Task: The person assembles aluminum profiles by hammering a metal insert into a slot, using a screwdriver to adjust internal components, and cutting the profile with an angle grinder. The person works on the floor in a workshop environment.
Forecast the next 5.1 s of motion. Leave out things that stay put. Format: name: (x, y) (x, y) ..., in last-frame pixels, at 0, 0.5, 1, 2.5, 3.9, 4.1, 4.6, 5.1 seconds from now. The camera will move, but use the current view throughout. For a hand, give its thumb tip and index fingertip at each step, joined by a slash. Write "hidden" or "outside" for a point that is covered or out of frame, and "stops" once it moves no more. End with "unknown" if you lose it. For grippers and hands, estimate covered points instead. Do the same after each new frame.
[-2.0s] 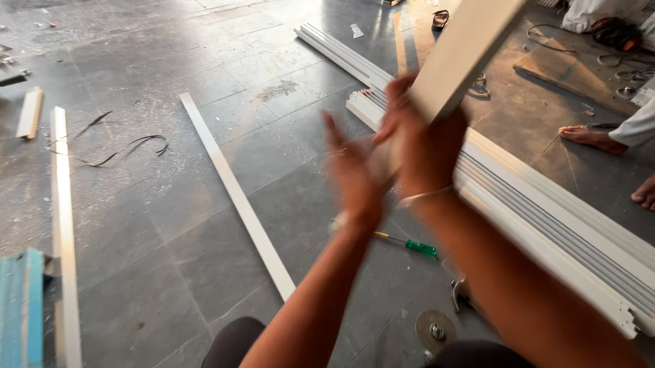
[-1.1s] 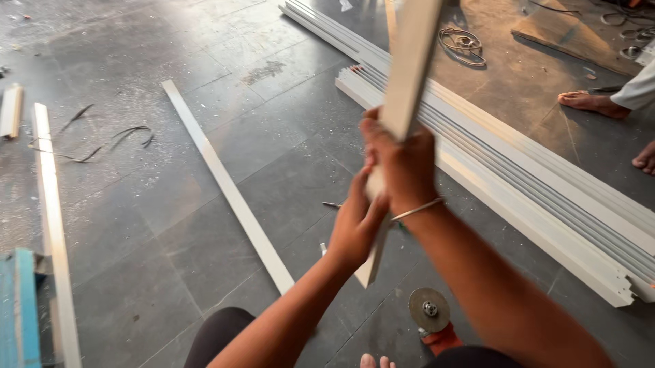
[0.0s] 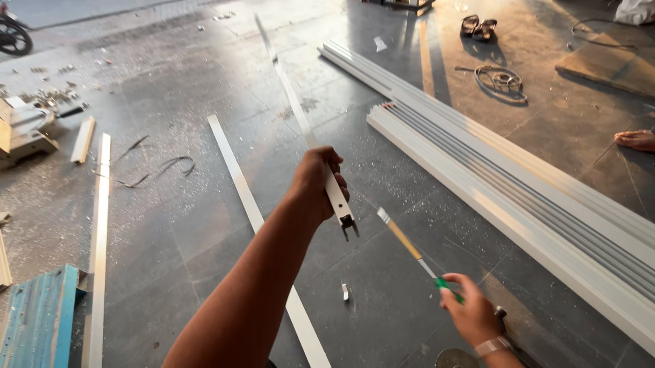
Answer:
white aluminum profile with slot: (305, 131) (300, 141) (294, 135) (289, 134) (321, 168) (305, 190) (235, 169) (264, 172)
green-handled screwdriver: (422, 262) (531, 288) (448, 277) (450, 260) (419, 279) stops
left hand: (339, 158)/(331, 165) (336, 148)/(329, 155) (326, 136)/(322, 147) (313, 145)/(308, 154) (352, 253)/(340, 243) (343, 274)/(332, 266) (293, 210)/(280, 205) (317, 213)/(311, 208)
right hand: (446, 292)/(446, 281) (541, 339)/(537, 316) (540, 347)/(533, 324) (570, 344)/(520, 276) (334, 290)/(341, 272) (330, 314)/(336, 290) (346, 275)/(356, 246) (330, 264)/(351, 220)

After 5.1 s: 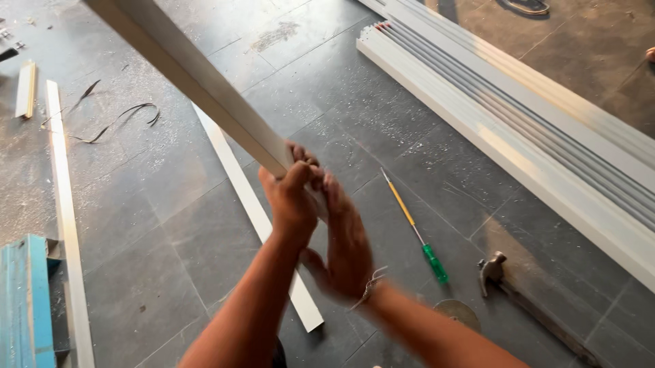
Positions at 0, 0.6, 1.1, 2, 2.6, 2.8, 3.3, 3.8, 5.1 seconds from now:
white aluminum profile with slot: (230, 118) (245, 130) (257, 152) (301, 149) (304, 164) (296, 166) (309, 190) (297, 172) (297, 172)
white aluminum profile: (243, 189) (243, 189) (243, 189) (209, 162) (251, 177) (253, 175) (291, 199) (300, 205) (300, 205)
orange angle grinder: (457, 315) (457, 315) (457, 315) (457, 315) (457, 315) (457, 315) (457, 315) outside (287, 190)
left hand: (293, 167)/(286, 161) (308, 201)/(303, 196) (297, 254)/(291, 259) (305, 259)/(265, 247) (315, 306)/(297, 266) (317, 306)/(313, 259) (364, 344)/(363, 296) (383, 335)/(372, 287) (341, 230)/(338, 224)
right hand: (309, 229)/(335, 173) (344, 248)/(346, 216) (325, 284)/(317, 274) (352, 264)/(362, 243) (344, 282)/(359, 247) (342, 296)/(353, 258) (387, 330)/(390, 314) outside (363, 274)/(358, 230)

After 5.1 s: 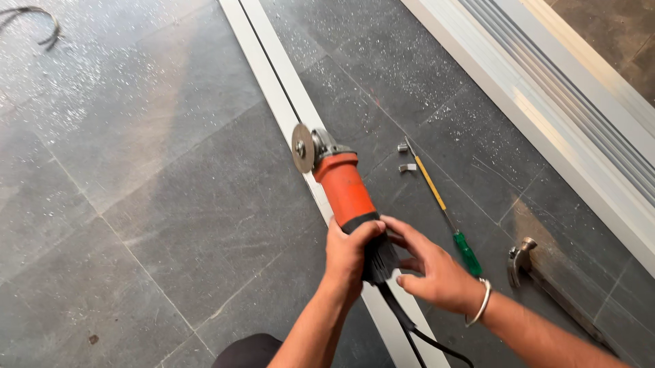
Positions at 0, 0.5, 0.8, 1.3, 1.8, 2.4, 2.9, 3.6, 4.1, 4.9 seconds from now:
orange angle grinder: (348, 196) (361, 200) (387, 210) (378, 203) (362, 210) (360, 213) (359, 213) (359, 211) (357, 208) (354, 201)
left hand: (377, 226)/(363, 213) (388, 232)/(367, 217) (418, 251)/(397, 227) (373, 215)/(385, 211) (361, 213)/(377, 204) (359, 212)/(377, 205) (359, 212)/(378, 208) (359, 209)/(378, 205) (357, 205)/(378, 202) (352, 200)/(374, 197)
right hand: (399, 275)/(386, 219) (403, 288)/(400, 241) (404, 219)/(396, 206) (362, 207)/(373, 201) (350, 208)/(362, 212) (350, 210)/(362, 215) (350, 210)/(362, 216) (351, 209)/(364, 214) (349, 206)/(361, 209) (346, 200)/(360, 202)

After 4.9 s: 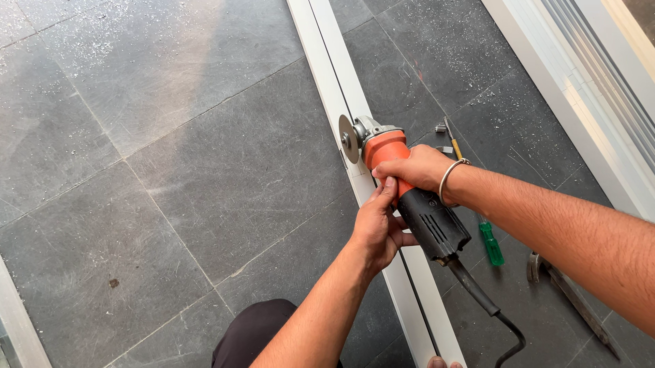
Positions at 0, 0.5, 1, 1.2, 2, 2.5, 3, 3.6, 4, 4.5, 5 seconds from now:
orange angle grinder: (399, 177) (399, 177) (400, 180) (400, 181) (403, 185) (403, 188) (405, 191) (406, 195) (407, 196) (425, 187) (418, 186)
left hand: (387, 175)/(405, 176) (387, 176)/(405, 177) (388, 179)/(408, 181) (388, 180)/(407, 181) (391, 183)/(412, 184) (392, 187)/(411, 187) (394, 191)/(412, 190) (396, 195)/(414, 195) (397, 196)/(416, 195) (418, 191)/(429, 181) (411, 190)/(422, 182)
right hand: (379, 175)/(389, 179) (379, 176)/(391, 179) (379, 179)/(392, 183) (380, 179)/(393, 183) (381, 183)/(396, 187) (382, 187)/(396, 191) (384, 189)/(398, 194) (385, 194)/(398, 198) (386, 195)/(398, 200) (404, 180)/(409, 189) (397, 182)/(406, 190)

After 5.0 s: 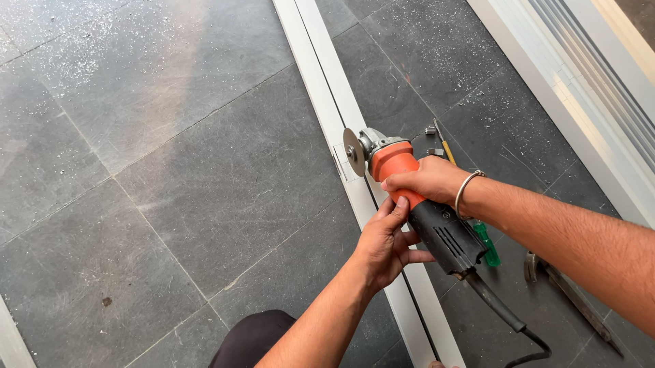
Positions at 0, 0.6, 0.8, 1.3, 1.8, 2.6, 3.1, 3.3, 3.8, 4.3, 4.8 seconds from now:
right hand: (388, 187)/(399, 194) (387, 189)/(400, 195) (387, 189)/(400, 194) (385, 186)/(400, 191) (386, 182)/(400, 187) (389, 178)/(403, 184) (388, 178)/(402, 181) (389, 177)/(403, 180) (390, 177)/(404, 180) (389, 179)/(403, 182) (390, 183)/(404, 186)

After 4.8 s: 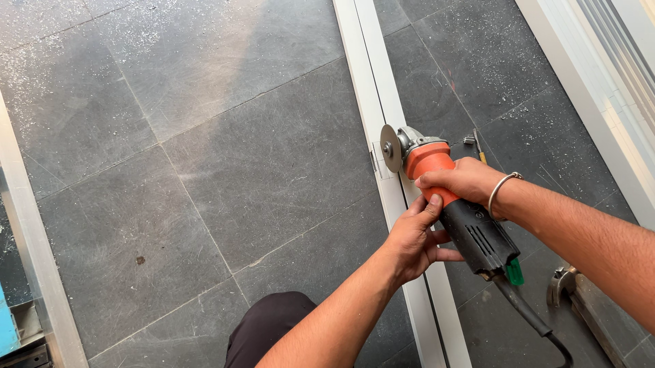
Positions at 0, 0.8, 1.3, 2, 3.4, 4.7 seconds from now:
orange angle grinder: (443, 190) (444, 194) (444, 197) (445, 201) (482, 199) (479, 198)
left hand: (435, 193)/(444, 187) (438, 198)/(447, 192) (438, 201)/(448, 195) (438, 205)/(448, 199) (479, 210)/(472, 191) (478, 211)/(464, 192)
right hand: (423, 186)/(434, 192) (424, 191)/(435, 197) (424, 193)/(435, 200) (423, 197)/(433, 204) (460, 191)/(467, 200) (457, 192)/(468, 199)

